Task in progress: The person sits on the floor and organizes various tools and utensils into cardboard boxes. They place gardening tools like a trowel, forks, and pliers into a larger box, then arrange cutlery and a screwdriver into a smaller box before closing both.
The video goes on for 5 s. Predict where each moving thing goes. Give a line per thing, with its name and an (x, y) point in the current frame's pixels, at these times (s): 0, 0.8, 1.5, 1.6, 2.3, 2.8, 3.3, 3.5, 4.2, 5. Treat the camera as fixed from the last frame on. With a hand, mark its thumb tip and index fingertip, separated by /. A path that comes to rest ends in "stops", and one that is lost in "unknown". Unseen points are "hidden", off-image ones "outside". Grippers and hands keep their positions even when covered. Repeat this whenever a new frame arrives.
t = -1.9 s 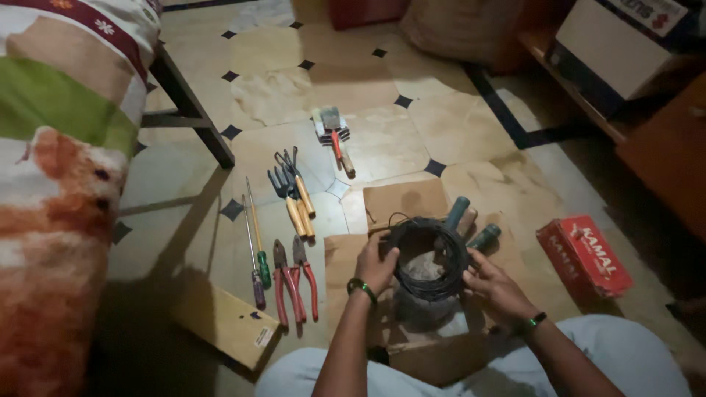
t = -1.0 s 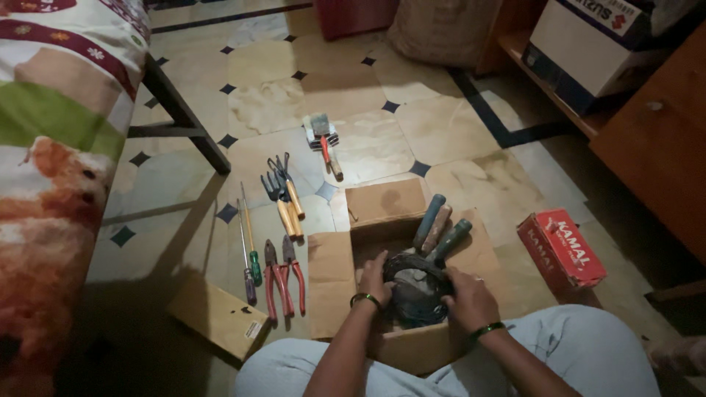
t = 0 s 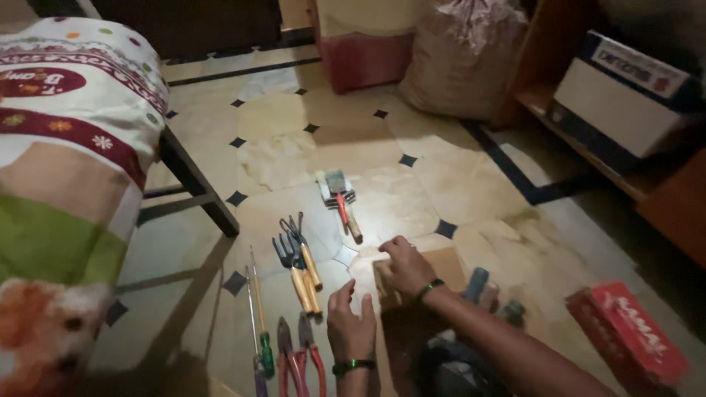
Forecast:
bunch of paint brushes: (341, 202) (336, 198) (354, 193) (365, 198) outside outside outside outside outside outside
left hand: (366, 295)/(352, 281) (346, 281)/(337, 270) (335, 279)/(326, 274) (330, 281)/(328, 285) outside/(425, 379) outside/(414, 380) outside outside/(416, 386) (305, 338)/(319, 346) (177, 370)/(206, 378)
right hand: (381, 265)/(382, 250) (345, 239)/(341, 218) (381, 218)/(378, 204) (408, 226)/(399, 207) (525, 396)/(486, 381) outside outside outside/(487, 390) (331, 396)/(324, 371) outside/(320, 372)

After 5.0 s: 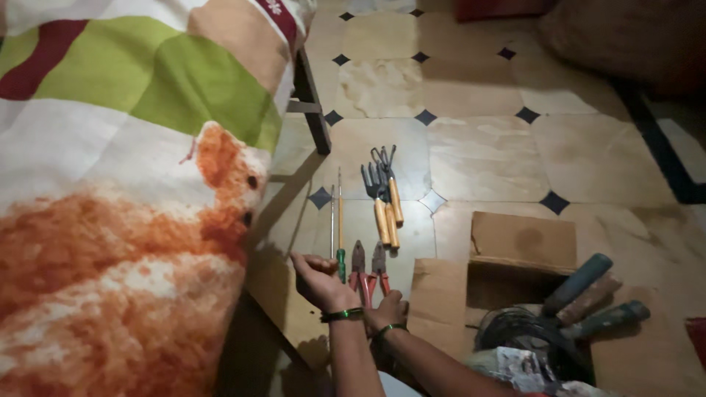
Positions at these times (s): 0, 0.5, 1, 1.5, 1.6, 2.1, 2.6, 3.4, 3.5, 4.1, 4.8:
red-handled pliers (larger): (360, 276) (357, 274) (363, 262) (448, 305) (440, 312) (451, 327) (460, 332) hidden hidden hidden (464, 347)
red-handled pliers (smaller): (379, 273) (374, 274) (392, 270) (516, 317) (513, 325) (480, 311) hidden hidden hidden hidden hidden
left hand: (291, 255)/(314, 270) (297, 255)/(321, 265) (381, 245)/(387, 250) (452, 279)/(455, 286) (454, 281)/(457, 287) (471, 312)/(465, 315) (477, 315)/(472, 318) (493, 314)/(474, 293) (493, 313)/(473, 290) (451, 284)/(450, 268) (423, 269)/(426, 262)
right hand: (356, 311)/(391, 300) (371, 300)/(377, 299) (384, 311)/(389, 273) (515, 322)/(505, 317) (510, 323)/(504, 330) (463, 320)/(463, 321) (476, 326)/(469, 318) (488, 333)/(483, 324) (473, 339)/(473, 325) (461, 360)/(460, 337) (482, 276)/(482, 258)

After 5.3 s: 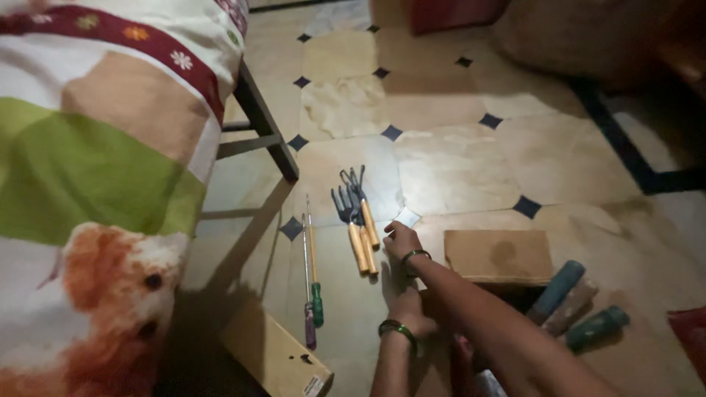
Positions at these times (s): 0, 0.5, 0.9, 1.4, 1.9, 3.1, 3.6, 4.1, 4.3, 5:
wooden-handled hand cultivator: (364, 206) (363, 208) (380, 191) (527, 273) (553, 387) hidden hidden outside stops
wooden-handled garden fork and trowel: (354, 229) (354, 229) (354, 229) (354, 229) (354, 229) (351, 225) (356, 225) (452, 220) (566, 301) (527, 296)
left hand: (433, 322)/(414, 292) (424, 316)/(419, 298) (435, 323)/(416, 294) (453, 327)/(435, 312) (452, 358)/(425, 318) (348, 270)/(341, 264) (345, 267)/(338, 264) (362, 269)/(354, 263) (380, 274)/(373, 267) (393, 281)/(389, 272)
right hand: (384, 239)/(387, 230) (364, 231)/(374, 232) (382, 227)/(379, 230) (538, 344)/(523, 317) outside/(572, 383) (356, 269)/(362, 253) (353, 256)/(373, 238) (508, 270)/(497, 239) (641, 342)/(599, 314) (587, 316)/(556, 292)

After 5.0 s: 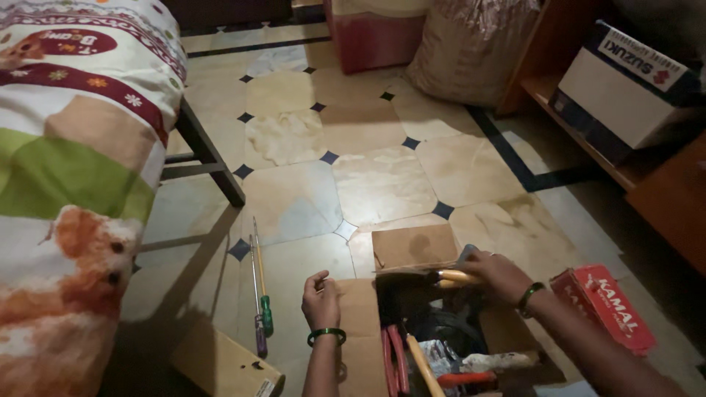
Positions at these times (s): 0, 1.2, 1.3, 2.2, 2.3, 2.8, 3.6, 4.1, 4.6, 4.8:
wooden-handled hand cultivator: (418, 355) (418, 355) (418, 355) (427, 384) (437, 381) (446, 368) (405, 358) stops
wooden-handled garden fork and trowel: (441, 278) (446, 281) (445, 282) (447, 303) (447, 303) (439, 295) stops
pair of long screwdrivers: (260, 292) (260, 292) (260, 292) (260, 292) (260, 292) (260, 292) (260, 292) (252, 280) (259, 280) (264, 278)
left hand: (329, 280)/(325, 274) (335, 278)/(330, 272) (335, 282)/(330, 274) (414, 358)/(423, 338) (431, 351)/(436, 342) (437, 358)/(446, 353) (404, 367)/(407, 332) (251, 312)/(245, 311) (274, 312)/(259, 314) (287, 307)/(269, 311)
right hand: (479, 282)/(456, 268) (448, 305)/(427, 293) (440, 306)/(425, 294) (490, 295)/(476, 274) (476, 295)/(465, 282) (444, 293)/(439, 286) (435, 359)/(431, 318) outside/(407, 383) (415, 389)/(417, 380) (414, 387)/(418, 378)

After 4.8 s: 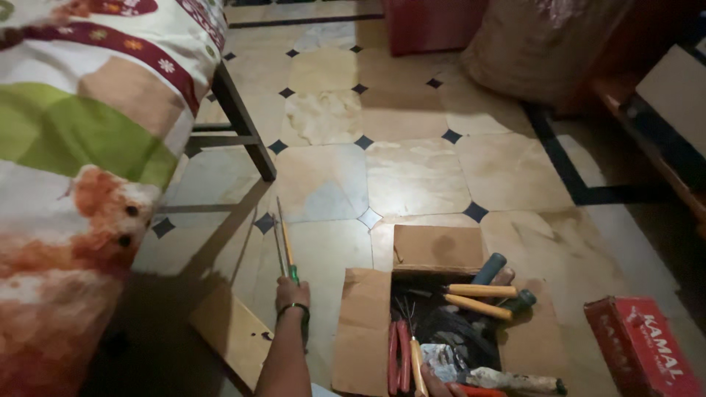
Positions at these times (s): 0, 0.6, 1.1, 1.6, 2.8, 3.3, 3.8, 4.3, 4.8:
pair of long screwdrivers: (286, 251) (418, 296) (467, 315) (434, 337) (330, 230) stops
large cardboard box: (446, 320) (446, 320) (446, 320) (446, 320) (446, 320) (448, 343) (437, 326) (364, 256) (344, 192)
small tan box lid: (232, 331) (232, 331) (232, 331) (232, 331) (232, 331) (232, 331) (232, 331) (232, 331) (236, 315)
small tan box with utensils: (232, 334) (232, 334) (232, 334) (232, 334) (232, 334) (232, 334) (232, 334) (232, 334) (237, 319)
left hand: (304, 283)/(287, 284) (407, 340)/(402, 309) (398, 329)/(394, 292) (401, 332)/(403, 304) (391, 328)/(383, 312) (417, 358)/(383, 328) (422, 372)/(393, 319) (319, 290)/(303, 276) (265, 313)/(232, 312)
right hand: (417, 386)/(423, 379) (460, 304)/(447, 289) (516, 309)/(498, 317) (466, 343)/(449, 342) outside outside/(527, 388) (470, 375)/(473, 375) (394, 283)/(400, 278) (365, 212)/(375, 208)

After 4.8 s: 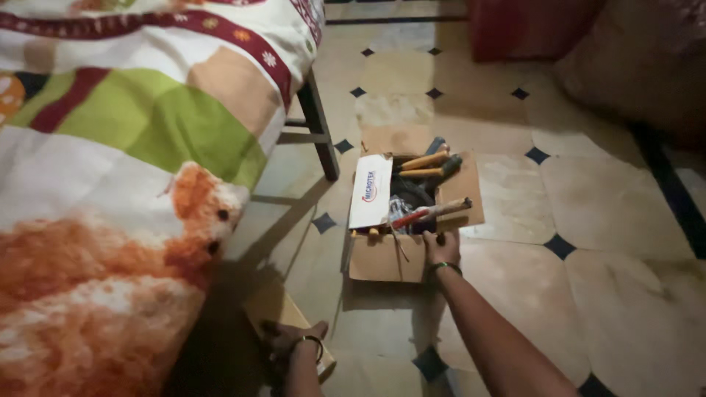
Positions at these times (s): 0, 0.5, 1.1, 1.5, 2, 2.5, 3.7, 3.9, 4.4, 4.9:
small tan box lid: (285, 325) (357, 338) outside outside (505, 396) (385, 329) (402, 359) stops
small tan box with utensils: (285, 329) (357, 342) outside outside outside outside outside outside outside outside
left hand: (312, 326)/(279, 319) (385, 368)/(344, 320) outside/(453, 373) (452, 378)/(434, 379) (424, 333)/(420, 340) (341, 332)/(335, 325) outside outside/(609, 391) (536, 355)/(538, 342) (512, 395)/(524, 371)
right hand: (424, 232)/(434, 229) outside outside outside outside outside outside outside outside outside

